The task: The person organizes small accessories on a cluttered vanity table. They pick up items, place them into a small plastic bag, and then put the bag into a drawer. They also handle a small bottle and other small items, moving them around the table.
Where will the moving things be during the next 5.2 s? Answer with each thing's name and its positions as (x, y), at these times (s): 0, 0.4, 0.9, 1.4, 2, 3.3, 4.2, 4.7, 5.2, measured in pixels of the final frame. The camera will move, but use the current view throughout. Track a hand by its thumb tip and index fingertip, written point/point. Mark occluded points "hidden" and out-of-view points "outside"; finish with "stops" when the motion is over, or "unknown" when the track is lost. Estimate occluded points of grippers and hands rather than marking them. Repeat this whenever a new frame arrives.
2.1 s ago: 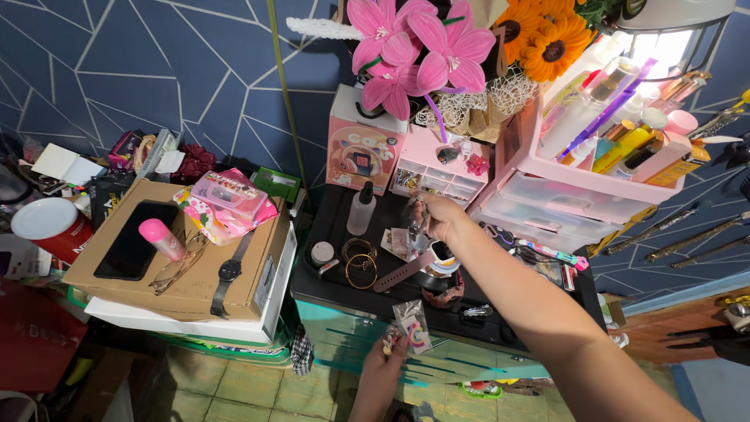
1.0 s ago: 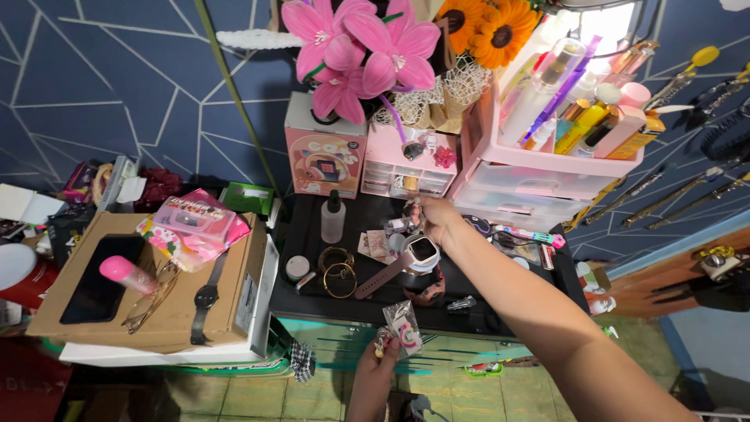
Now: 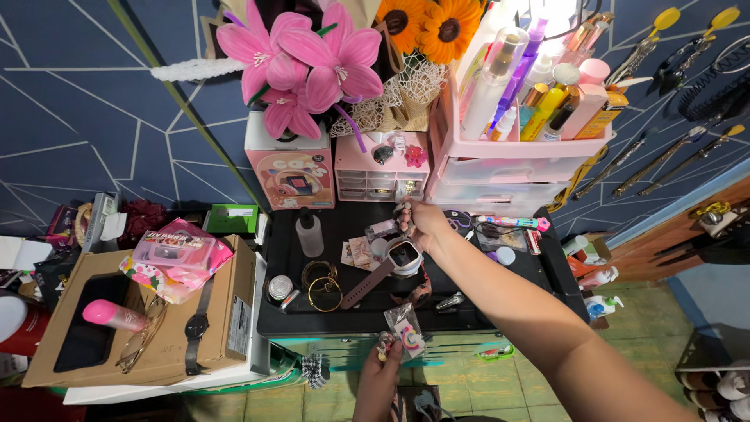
clear plastic bag with colorful accessory, bunched with small trinkets: (404, 332) (406, 331) (407, 330) (409, 330) (411, 330) (412, 329) (413, 330) (416, 331) (420, 323)
beaded bracelet: (405, 218) (408, 220) (410, 223) (412, 228) (411, 230) (418, 224) hidden hidden (479, 258)
left hand: (397, 341)/(402, 345) (399, 341)/(404, 344) (402, 341)/(406, 343) (403, 340)/(407, 343) (404, 339)/(407, 347) (404, 337)/(410, 347) (408, 341)/(412, 345) (409, 343)/(415, 348) (413, 337)/(417, 339)
right hand: (407, 200)/(404, 199) (407, 201)/(404, 203) (407, 205)/(406, 209) (409, 214)/(399, 210) (409, 213)/(401, 212) (408, 203)/(404, 205) (409, 202)/(403, 200) (418, 198)/(417, 197) (460, 241)/(453, 235)

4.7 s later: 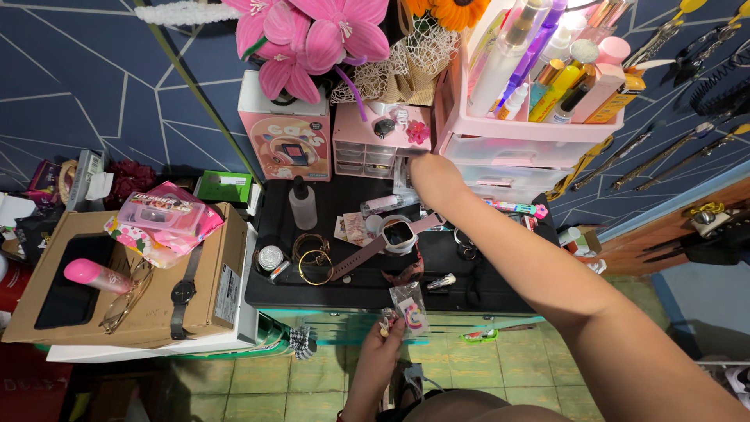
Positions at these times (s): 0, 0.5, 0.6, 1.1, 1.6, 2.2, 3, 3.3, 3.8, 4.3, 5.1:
clear plastic bag with colorful accessory, bunched with small trinkets: (408, 309) (412, 302) (415, 300) (406, 276) (395, 266) (392, 263) (393, 267) (363, 272) (358, 297) (364, 307) (365, 304)
beaded bracelet: hidden (476, 239) (467, 245) (434, 250) stops
metal link wristwatch: hidden (416, 173) (416, 173) (416, 173) (414, 168) (411, 162) (395, 237) (388, 269) (368, 286) (374, 295) (378, 289)
narrow white jewelry packet: hidden hidden hidden hidden hidden hidden (406, 163) (406, 163) (425, 170) (447, 178) (465, 217)
left hand: (400, 320)/(406, 325) (404, 315)/(408, 317) (407, 313)/(411, 317) (395, 286)/(401, 293) (383, 276)/(388, 282) (380, 272)/(386, 278) (384, 275)/(390, 290) (356, 277)/(370, 285) (352, 300)/(366, 293) (357, 308)/(370, 302) (360, 302)/(370, 296)
right hand: (420, 177)/(418, 175) (460, 222)/(453, 216) (458, 237)/(451, 228) (425, 178)/(425, 172) (415, 176)/(416, 178) (406, 169)/(421, 158) (410, 268)/(406, 247) (406, 249)/(399, 238) (410, 183)/(416, 183) (456, 191)/(470, 196) (478, 229)/(487, 230)

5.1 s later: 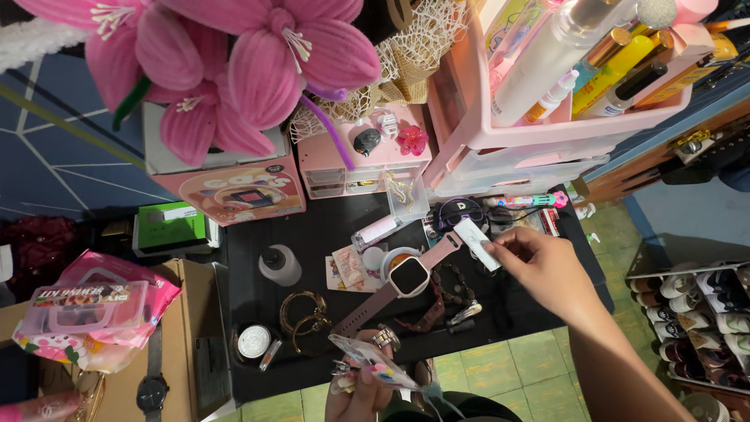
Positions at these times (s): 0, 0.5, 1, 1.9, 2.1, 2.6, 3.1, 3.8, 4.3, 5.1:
clear plastic bag with colorful accessory, bunched with small trinkets: (373, 362) (369, 363) (368, 365) (355, 380) (353, 378) (355, 368) (359, 369) (362, 366) (365, 344) (361, 349)
metal link wristwatch: (384, 339) (379, 335) (378, 339) (363, 353) (359, 353) (360, 345) (366, 350) (373, 340) (376, 334) hidden
narrow white jewelry packet: (477, 244) (471, 239) (475, 238) (393, 199) (387, 195) stops
thin metal chain: (401, 190) (401, 190) (401, 190) hidden hidden hidden hidden (414, 175) (525, 183) (437, 167)
left hand: (368, 368)/(375, 344) (364, 364)/(374, 353) (367, 363)/(373, 350) (350, 380)/(348, 357) (348, 386)/(344, 363) (348, 378)/(353, 356) (351, 383)/(361, 378) (354, 381)/(363, 376) (355, 352)/(357, 345) (355, 365)/(363, 359)
right hand: (491, 250)/(499, 245) (486, 250)/(489, 243) (493, 248)/(491, 237) (403, 204)/(405, 195) (408, 200)/(401, 186) (399, 188)/(401, 188) (400, 187)/(400, 189) (428, 172)/(435, 164) (572, 135)/(534, 112) (442, 152)/(417, 130)

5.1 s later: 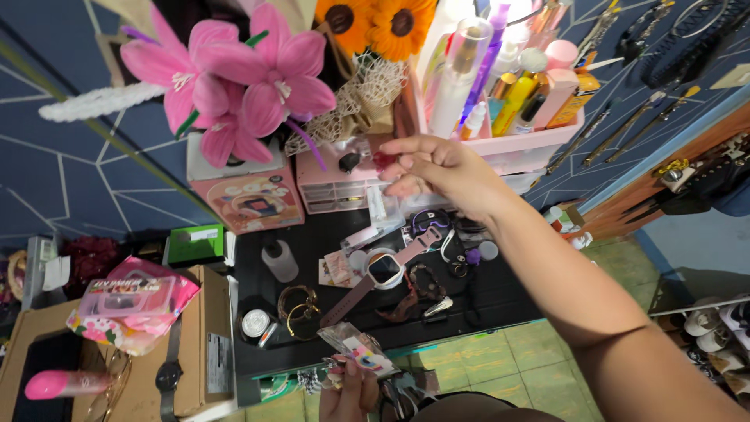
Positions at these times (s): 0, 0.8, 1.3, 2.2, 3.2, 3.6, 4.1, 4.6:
clear plastic bag with colorful accessory, bunched with small trinkets: (357, 351) (345, 356) (346, 361) (389, 203) (351, 211) (352, 216) (351, 220) (343, 227)
metal link wristwatch: hidden hidden hidden (402, 239) (385, 218) (379, 211) stops
left hand: (351, 365)/(359, 361) (339, 372)/(347, 373) (340, 375)/(349, 375) (376, 211)/(382, 220) (344, 220)/(340, 216) (343, 227)/(342, 225) (343, 232)/(347, 232) (338, 242)/(341, 241)
right hand: (406, 164)/(389, 150) (376, 174)/(360, 173) (386, 194)/(385, 196) (415, 243)/(407, 232) (383, 207)/(377, 194) (406, 224)/(390, 213) (381, 208)/(385, 198) (397, 243)/(400, 234)

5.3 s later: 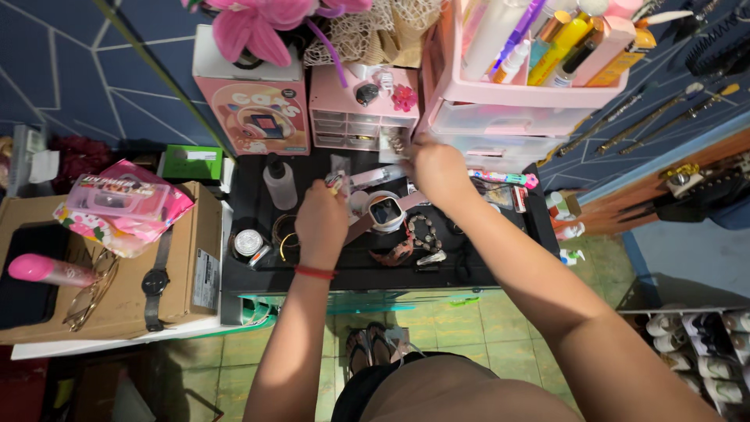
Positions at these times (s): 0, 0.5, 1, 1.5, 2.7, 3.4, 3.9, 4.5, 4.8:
clear plastic bag with colorful accessory, bunched with small trinkets: (339, 177) (338, 177) (337, 193) (346, 163) (360, 119) (362, 131) (358, 136) (361, 151) (350, 156)
small clear organizer drawer: (394, 144) (393, 138) (394, 123) (394, 123) hidden hidden hidden hidden hidden
small white earring card: hidden hidden hidden hidden (404, 123) (405, 126) (417, 123) (368, 162) (356, 172)
left hand: (341, 190)/(326, 189) (339, 186)/(328, 181) (334, 206)/(331, 203) (341, 176)/(339, 178) (350, 126)/(361, 136) (346, 132)/(357, 141) (350, 145)/(356, 151) (356, 172)/(363, 179) (346, 174)/(351, 182)
right hand: (404, 166)/(411, 159) (392, 150)/(393, 147) (397, 113)/(394, 125) (395, 152)/(395, 159) (411, 153)/(409, 146) (401, 148)/(403, 125) (432, 135)/(436, 129) (382, 192)/(376, 170) (398, 149)/(401, 143)

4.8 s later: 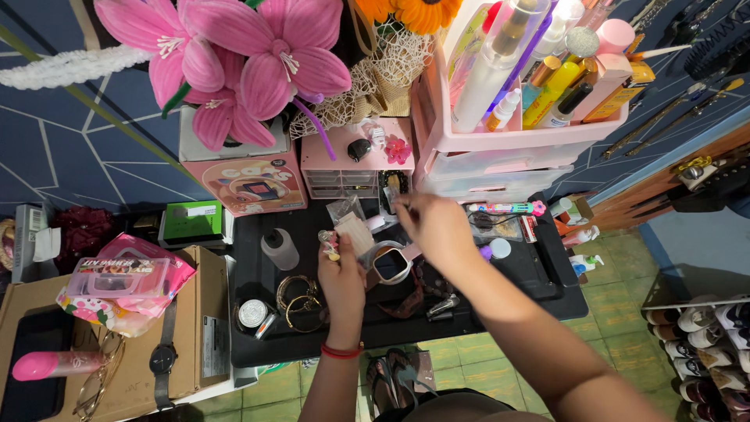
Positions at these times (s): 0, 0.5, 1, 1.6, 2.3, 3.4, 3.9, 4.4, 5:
clear plastic bag with colorful accessory, bunched with small trinkets: (347, 218) (347, 214) (366, 222) (348, 226) (349, 226) (346, 211) (346, 199) (350, 196) (384, 200)
small white earring card: (355, 234) (354, 230) (372, 237) (356, 243) (355, 239) (351, 223) (352, 211) (355, 208) (388, 209)
left hand: (345, 238)/(351, 243) (344, 230)/(351, 233) (362, 245)/(362, 241) (347, 243)/(352, 242) (347, 241)/(352, 243) (345, 224)/(350, 226) (344, 215)/(349, 217) (347, 211)/(351, 213) (379, 196)/(377, 210)
right hand: (395, 212)/(398, 204) (406, 194)/(410, 190) (395, 246)/(390, 248) (408, 210)/(389, 197) (406, 208)/(384, 193) (382, 197)/(395, 196) (391, 195)/(400, 187) (393, 194)/(393, 188) (399, 228)/(396, 211)

